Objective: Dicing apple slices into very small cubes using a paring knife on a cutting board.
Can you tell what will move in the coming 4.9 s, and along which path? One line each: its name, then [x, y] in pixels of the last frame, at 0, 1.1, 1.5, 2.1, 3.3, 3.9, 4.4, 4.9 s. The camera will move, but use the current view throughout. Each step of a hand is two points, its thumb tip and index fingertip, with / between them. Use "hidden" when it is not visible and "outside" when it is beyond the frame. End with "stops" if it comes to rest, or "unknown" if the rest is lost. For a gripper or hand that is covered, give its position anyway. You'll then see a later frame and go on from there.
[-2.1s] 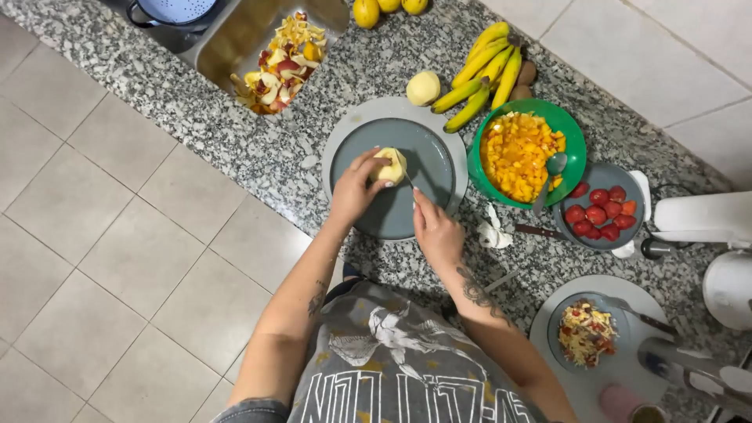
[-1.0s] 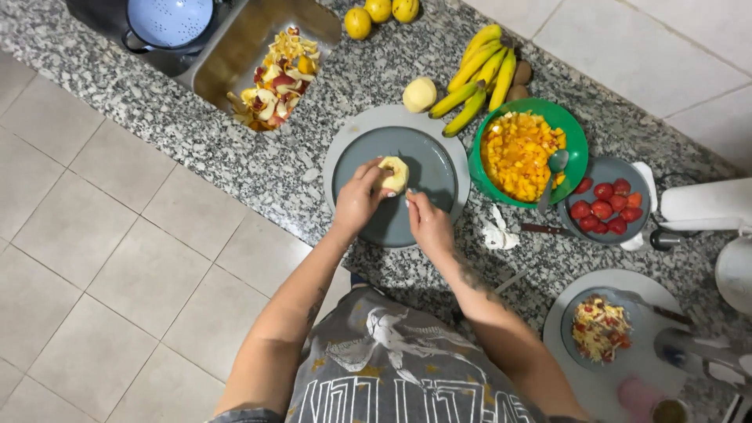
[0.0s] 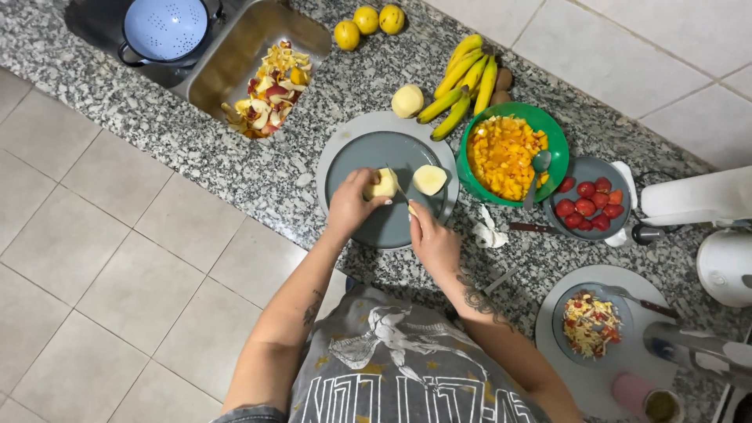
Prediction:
paring knife: [402, 193] [393, 192] [407, 193] [525, 270] [398, 191] [403, 190] [411, 198] [387, 199]
peeled apple: [382, 183] [384, 181] [397, 190] [517, 246] [385, 178] [390, 179] [385, 181] [374, 190]
left hand: [390, 201]/[378, 182] [391, 199]/[377, 185] [406, 206]/[394, 191] [513, 274]/[530, 233] [392, 196]/[379, 173] [400, 197]/[384, 176] [377, 198]/[377, 178] [384, 212]/[367, 174]
right hand: [415, 217]/[412, 204] [400, 211]/[398, 198] [414, 219]/[415, 212] [521, 296]/[528, 289] [406, 213]/[402, 195] [410, 212]/[412, 206] [419, 222]/[419, 214] [402, 224]/[395, 208]

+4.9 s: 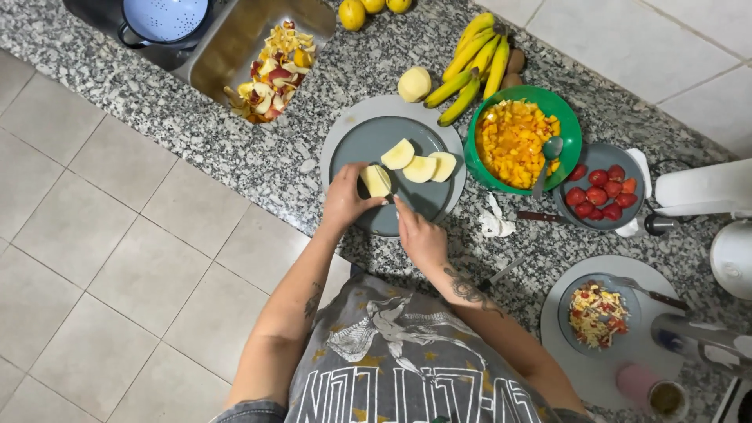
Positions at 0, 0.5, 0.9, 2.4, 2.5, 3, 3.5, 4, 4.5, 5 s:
paring knife: [389, 190] [388, 186] [387, 184] [394, 199] [391, 196] [385, 192] [391, 201] [381, 196] [377, 192] [423, 212]
left hand: [386, 204]/[369, 164] [382, 199]/[368, 160] [380, 198]/[365, 161] [377, 202]/[365, 178] [378, 202]/[366, 178] [377, 200]/[365, 177] [378, 198]/[365, 176] [375, 204]/[366, 182] [375, 202]/[363, 181] [373, 195]/[390, 185]
right hand: [404, 216]/[397, 200] [400, 213]/[394, 193] [400, 211]/[399, 200] [408, 225]/[400, 210] [405, 222]/[397, 205] [401, 220]/[392, 203] [407, 228]/[398, 210] [395, 222]/[387, 205] [393, 222]/[384, 203] [434, 240]/[428, 224]

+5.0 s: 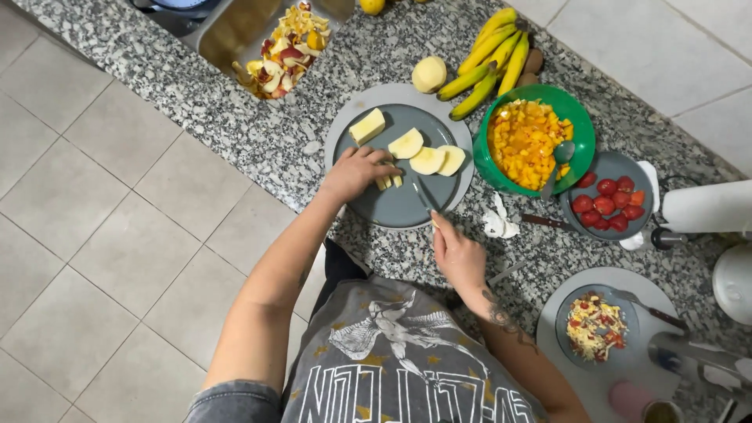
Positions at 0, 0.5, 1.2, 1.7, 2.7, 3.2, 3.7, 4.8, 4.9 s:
paring knife: [428, 202] [404, 180] [405, 183] [408, 183] [401, 180] [394, 179] [391, 178] [383, 182] [385, 181]
left hand: [377, 182]/[395, 173] [390, 196]/[381, 167] [385, 188]/[379, 157] [387, 185]/[382, 159] [386, 180]/[382, 162] [384, 178]/[381, 161] [381, 182]/[377, 165] stops
right hand: [437, 232]/[432, 215] [417, 211]/[410, 196] [419, 211]/[412, 197] [422, 212]/[416, 199] [414, 211]/[407, 193] [402, 206]/[396, 186] [404, 208]/[398, 190] [396, 211]/[390, 192] [397, 209]/[392, 190]

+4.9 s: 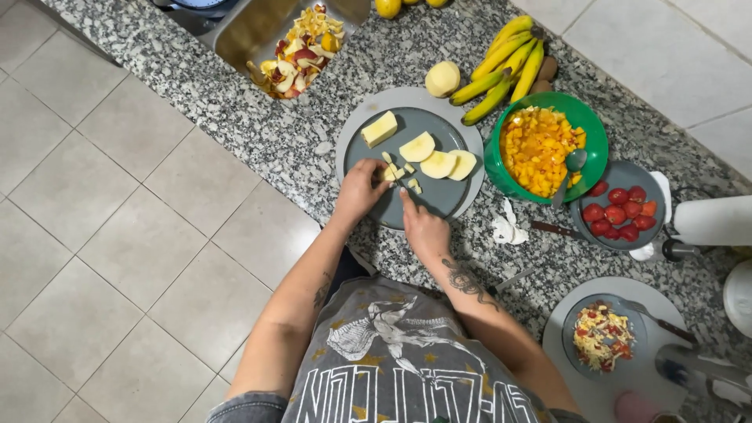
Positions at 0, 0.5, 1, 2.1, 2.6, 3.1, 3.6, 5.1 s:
paring knife: [398, 182] [406, 185] [408, 190] [399, 186] [391, 186] [392, 188] [391, 189] [420, 170]
peeled apple: [389, 173] [387, 175] [387, 174] [386, 176] [385, 177] [385, 180] [386, 178] [423, 156]
left hand: [390, 186]/[386, 169] [394, 187]/[387, 167] [392, 188]/[385, 170] [387, 188]/[381, 171] [383, 188]/[379, 172] [383, 190]/[378, 174] [383, 189]/[377, 174] [376, 174]/[389, 155]
right hand: [409, 211]/[404, 191] [415, 214]/[410, 194] [422, 221]/[416, 203] [412, 216]/[407, 196] [403, 217]/[396, 196] [406, 219]/[400, 199] [406, 220]/[399, 202] [431, 199]/[427, 183]

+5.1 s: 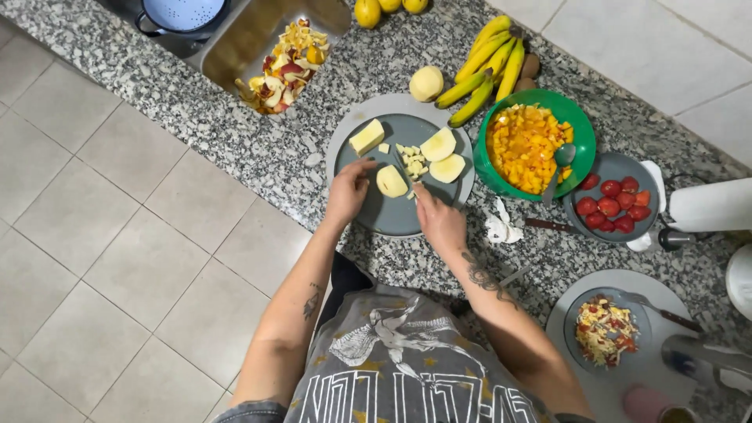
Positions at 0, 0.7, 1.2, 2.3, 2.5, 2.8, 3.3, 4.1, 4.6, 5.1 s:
paring knife: [408, 175] [398, 181] [412, 205] [400, 195] [406, 206] [413, 207] [391, 192] [407, 214] [417, 213] [398, 189]
half-moon apple slice: [391, 181] [376, 177] [379, 178] [377, 184] [379, 188] [381, 192] [374, 186] [386, 193] [381, 189] [368, 187]
left hand: [364, 182]/[375, 162] [391, 197]/[383, 170] [392, 197]/[381, 171] [392, 200]/[382, 176] [392, 200]/[382, 177] [389, 199]/[380, 177] [387, 198]/[378, 178] [388, 200]/[387, 170] [376, 201]/[379, 174] [377, 196]/[372, 171]
right hand: [420, 203]/[415, 188] [408, 201]/[404, 191] [426, 234]/[422, 224] [411, 221]/[404, 204] [420, 236]/[415, 220] [427, 236]/[421, 223] [403, 217]/[398, 202] [423, 248]/[418, 233] [435, 244]/[427, 234] [410, 217]/[406, 203]

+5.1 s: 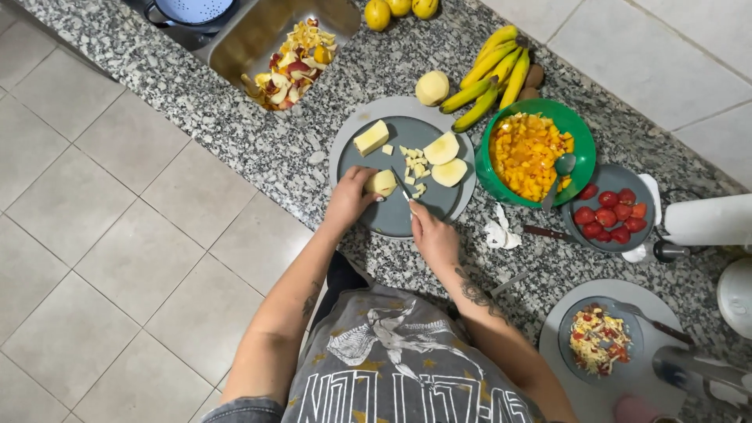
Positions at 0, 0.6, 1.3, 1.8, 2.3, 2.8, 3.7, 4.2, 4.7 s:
paring knife: [403, 190] [397, 186] [397, 191] [392, 187] [397, 192] [389, 187] [386, 190] [397, 200] [382, 193]
right hand: [413, 219]/[410, 205] [404, 210]/[400, 198] [406, 217]/[402, 203] [397, 208]/[393, 194] [405, 220]/[401, 205] [395, 211]/[392, 197] [395, 212]/[391, 201] [410, 229]/[406, 213] [392, 220]/[389, 206]

